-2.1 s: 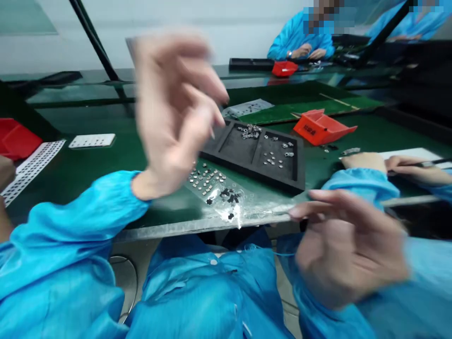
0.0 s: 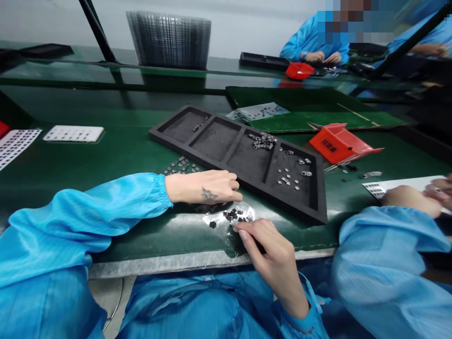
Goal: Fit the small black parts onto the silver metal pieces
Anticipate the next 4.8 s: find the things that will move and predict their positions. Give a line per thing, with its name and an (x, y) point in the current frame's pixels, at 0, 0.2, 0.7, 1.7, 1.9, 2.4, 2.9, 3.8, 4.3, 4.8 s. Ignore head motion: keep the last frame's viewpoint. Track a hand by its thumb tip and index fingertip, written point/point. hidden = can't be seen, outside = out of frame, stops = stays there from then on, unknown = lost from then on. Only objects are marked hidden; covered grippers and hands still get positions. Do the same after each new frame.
left hand: (231, 199)/(226, 201) (226, 194)/(226, 198) (221, 212)/(229, 217) (263, 212)/(250, 196) (266, 212)/(251, 199) (252, 214)/(249, 214) (245, 213)/(243, 216) (245, 214)/(240, 216) (242, 212)/(239, 215) (252, 218)/(243, 217)
right hand: (243, 232)/(237, 229) (242, 232)/(236, 227) (242, 232)/(238, 228) (254, 213)/(252, 206) (254, 211)/(252, 208) (258, 213)/(256, 209) stops

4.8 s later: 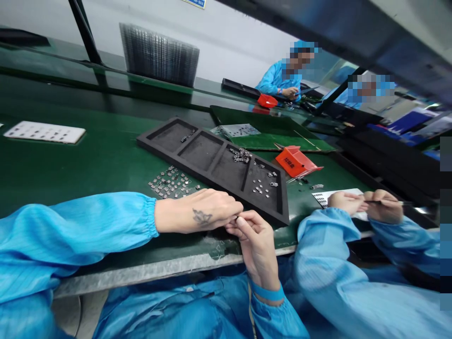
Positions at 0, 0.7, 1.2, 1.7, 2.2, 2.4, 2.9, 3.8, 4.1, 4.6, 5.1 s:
small black part: (235, 218) (236, 216) (236, 214) (239, 216) (241, 214) (239, 216) (236, 214) (251, 218) (247, 218) (242, 218) (262, 223)
left hand: (234, 220)/(226, 220) (238, 219)/(227, 217) (234, 213)/(231, 214) (239, 212)/(234, 215) (240, 220)/(234, 217) (238, 218)/(231, 216) (233, 214)/(228, 213) (224, 212)/(226, 212) (242, 222)/(238, 217) (245, 214)/(239, 211) (229, 222)/(230, 222)
right hand: (237, 218)/(235, 215) (237, 218)/(236, 215) (236, 217)/(235, 212) (240, 215)/(237, 213) (240, 216)/(238, 215) (238, 217)/(237, 215) (234, 218)/(234, 216) (253, 218)/(253, 215) (237, 218)/(237, 217) (245, 220)/(241, 219) (264, 225)/(261, 223)

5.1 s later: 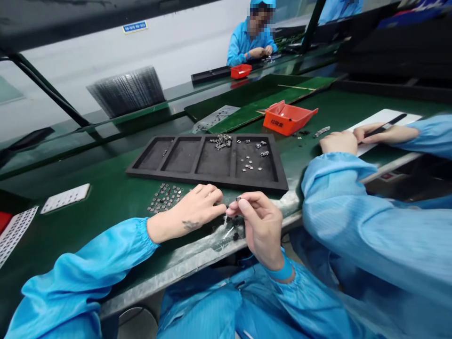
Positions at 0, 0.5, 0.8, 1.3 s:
small black part: (238, 199) (236, 198) (230, 199) (221, 199)
left hand: (218, 209)/(222, 209) (214, 205)/(211, 204) (212, 192)/(212, 192) (215, 197)/(215, 195)
right hand: (240, 200)/(239, 199) (237, 200)/(237, 199) (230, 201)/(230, 200) (222, 199)/(220, 200)

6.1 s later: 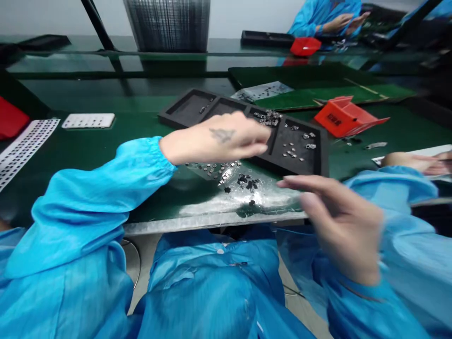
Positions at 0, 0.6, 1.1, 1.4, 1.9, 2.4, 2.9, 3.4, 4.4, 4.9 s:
small black part: hidden hidden hidden hidden (247, 183) (267, 172) (271, 170) hidden hidden hidden
left hand: (266, 145)/(258, 146) (245, 169)/(242, 171) (242, 167)/(240, 170) (241, 165)/(242, 168) (246, 156)/(249, 158) (265, 169)/(261, 157) (270, 165)/(266, 164) (266, 174)/(264, 175) (266, 174)/(261, 176) (263, 176)/(259, 178)
right hand: (289, 186)/(281, 177) (241, 193)/(234, 185) (242, 193)/(236, 186) (243, 193)/(237, 185) (251, 190)/(245, 181) (266, 173)/(267, 166) (272, 172)/(271, 169) (273, 177)/(270, 175) (269, 177)/(267, 177) (266, 177)/(266, 176)

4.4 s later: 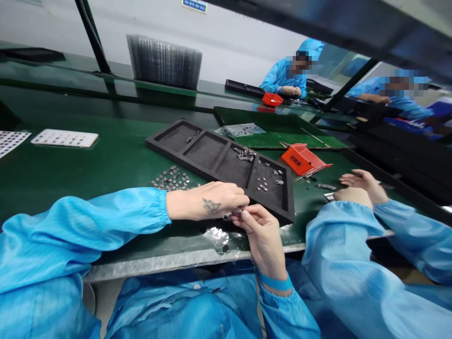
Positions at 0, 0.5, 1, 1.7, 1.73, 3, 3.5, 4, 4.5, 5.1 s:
left hand: (238, 209)/(235, 210) (235, 210)/(232, 211) (234, 208)/(235, 210) (240, 213)/(233, 210) (240, 213)/(234, 209) (241, 209)/(235, 208) (224, 207)/(226, 211) (215, 209)/(215, 213) (247, 216)/(244, 216) (268, 202)/(261, 203)
right hand: (241, 211)/(240, 210) (239, 211)/(239, 209) (241, 209)/(241, 209) (239, 212)/(240, 208) (239, 212)/(240, 208) (240, 209)/(241, 211) (247, 208)/(247, 210) (244, 207)/(245, 209) (246, 213)/(247, 214) (269, 210)/(258, 208)

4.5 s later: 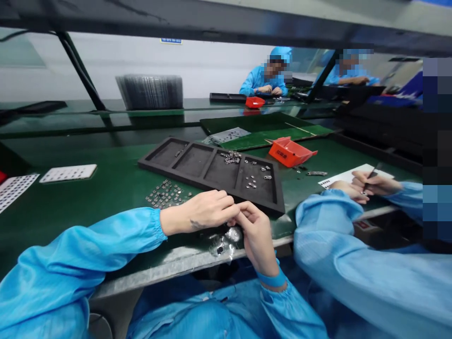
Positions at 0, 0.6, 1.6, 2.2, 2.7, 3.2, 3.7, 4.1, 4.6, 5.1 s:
small black part: hidden hidden hidden hidden hidden hidden hidden (210, 206) (220, 207) (221, 206)
left hand: (231, 213)/(228, 214) (247, 196)/(242, 199) (216, 188)/(210, 189) (207, 205)/(205, 206) (208, 205)/(205, 207) (202, 201)/(198, 203) (195, 178)/(200, 179) (204, 187)/(209, 187) (218, 202)/(214, 196) (222, 207)/(216, 202)
right hand: (230, 210)/(233, 212) (250, 204)/(243, 204) (218, 215)/(214, 220) (210, 220)/(206, 223) (208, 222)/(205, 223) (209, 223)/(205, 223) (209, 226)/(204, 222) (215, 210)/(209, 206) (222, 210)/(220, 202) (222, 210)/(221, 204)

